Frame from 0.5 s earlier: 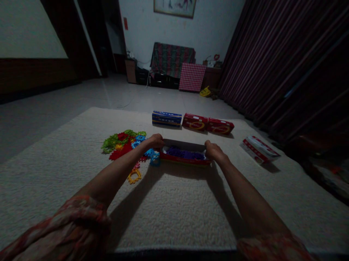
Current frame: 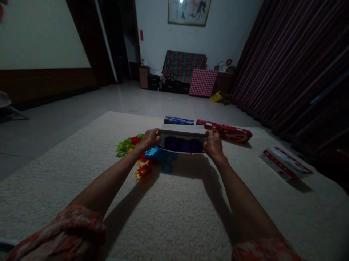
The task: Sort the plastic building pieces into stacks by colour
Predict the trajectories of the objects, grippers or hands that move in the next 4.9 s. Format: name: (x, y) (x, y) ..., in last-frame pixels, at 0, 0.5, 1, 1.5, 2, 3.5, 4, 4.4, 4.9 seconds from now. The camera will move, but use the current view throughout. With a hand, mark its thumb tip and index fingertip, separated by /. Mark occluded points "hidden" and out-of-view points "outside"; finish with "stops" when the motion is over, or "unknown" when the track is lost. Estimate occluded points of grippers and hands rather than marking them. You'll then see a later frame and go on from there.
red and yellow-green cardboard box: (183, 139) (169, 132) (164, 135) (156, 133) (154, 125) (214, 170) (214, 169) (215, 169) (218, 174)
bunch of purple building pieces: (183, 145) (167, 137) (164, 139) (156, 143) (151, 152) stops
left hand: (157, 137)/(160, 132) (144, 132)/(146, 124) (140, 134)/(141, 127) (130, 130)/(130, 125) (128, 124)/(126, 118) (186, 156)/(188, 144) (188, 146)/(184, 143) (189, 144)/(188, 144) (192, 156)/(188, 153)
right hand: (207, 142)/(206, 133) (189, 138)/(190, 131) (184, 140)/(183, 133) (178, 140)/(176, 136) (176, 133)/(174, 129) (237, 169)/(247, 158) unknown

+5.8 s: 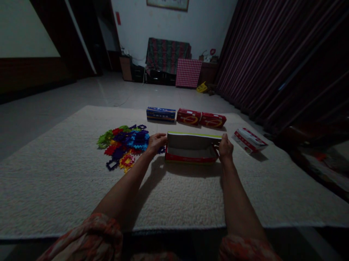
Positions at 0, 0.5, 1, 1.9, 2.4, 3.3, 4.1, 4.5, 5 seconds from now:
left hand: (169, 137)/(167, 135) (168, 136)/(167, 136) (168, 136)/(166, 141) (165, 141)/(168, 141) (166, 145)/(168, 142) (165, 149)/(167, 146) (164, 147)/(166, 145) (166, 148)/(167, 142) (167, 148)/(167, 141)

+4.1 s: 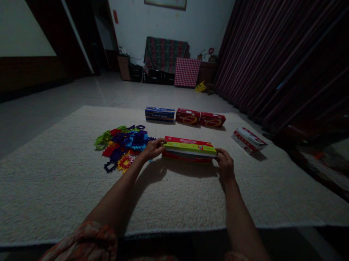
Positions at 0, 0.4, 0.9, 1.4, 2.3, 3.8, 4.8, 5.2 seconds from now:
red and yellow-green cardboard box: (189, 150) (188, 149) (188, 149) (188, 150) (187, 148) (125, 114) stops
left hand: (163, 148)/(166, 145) (165, 149)/(166, 143) (166, 148)/(166, 142) (165, 148)/(165, 147) (142, 129)/(145, 128) (112, 120)/(113, 114) (114, 117)/(110, 111) (153, 141)/(154, 133)
right hand: (217, 152)/(215, 150) (215, 154)/(214, 149) (214, 154)/(212, 150) (212, 154)/(211, 155) (191, 152)/(185, 140) (132, 120)/(129, 113) (141, 119)/(141, 117) (169, 129)/(168, 129)

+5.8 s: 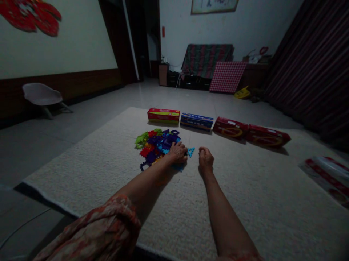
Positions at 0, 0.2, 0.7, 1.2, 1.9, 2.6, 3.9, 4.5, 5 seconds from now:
pile of multicoloured plastic building pieces: (160, 147) (158, 146) (159, 149) (158, 147) (156, 145) (157, 150) (141, 148) (139, 151) (135, 148)
left hand: (186, 156)/(186, 153) (175, 153)/(176, 150) (177, 170)/(178, 164) (167, 161)/(167, 158) (173, 143)/(175, 140) (178, 139)/(178, 132) (173, 153)/(176, 148) (152, 144)/(155, 137) (160, 167)/(162, 159)
right hand: (202, 150)/(198, 149) (194, 152)/(191, 149) (191, 157)/(188, 150) (184, 158)/(180, 152) (189, 146)/(185, 141) (185, 145)/(182, 144) (184, 145)/(183, 143) (180, 148)/(178, 144) (175, 150)/(172, 147)

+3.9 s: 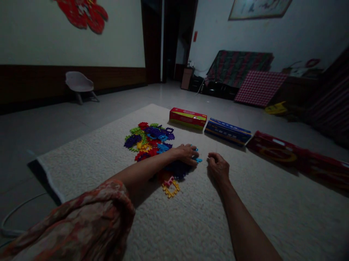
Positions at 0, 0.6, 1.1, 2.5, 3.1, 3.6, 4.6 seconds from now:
pile of multicoloured plastic building pieces: (157, 149) (155, 152) (152, 149) (143, 148) (141, 146) stops
left hand: (195, 165)/(198, 159) (171, 148)/(175, 141) (177, 179)/(180, 169) (169, 174)/(171, 167) (152, 149)/(156, 148) (172, 142)/(174, 138) (157, 141)/(162, 137)
right hand: (210, 158)/(208, 155) (204, 160)/(201, 155) (197, 161)/(194, 157) (192, 165)/(189, 161) (190, 166)/(187, 163) stops

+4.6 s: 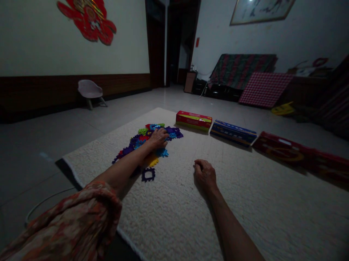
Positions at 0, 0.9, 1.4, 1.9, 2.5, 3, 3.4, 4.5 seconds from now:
pile of multicoloured plastic building pieces: (149, 147) (150, 146) (149, 146) (152, 148) (165, 153) (186, 162) (189, 166) (186, 167)
left hand: (165, 142)/(170, 138) (144, 125)/(146, 128) (137, 124)/(138, 124) (150, 123)/(151, 125) (176, 129)/(176, 132) (203, 138)/(200, 141) (194, 129)/(194, 133) unknown
right hand: (197, 165)/(193, 162) (196, 165)/(194, 163) (197, 165)/(196, 164) (227, 168)/(226, 165) (227, 166)/(224, 164) (255, 179)/(251, 175) (254, 178)/(250, 175) (242, 157)/(243, 155)

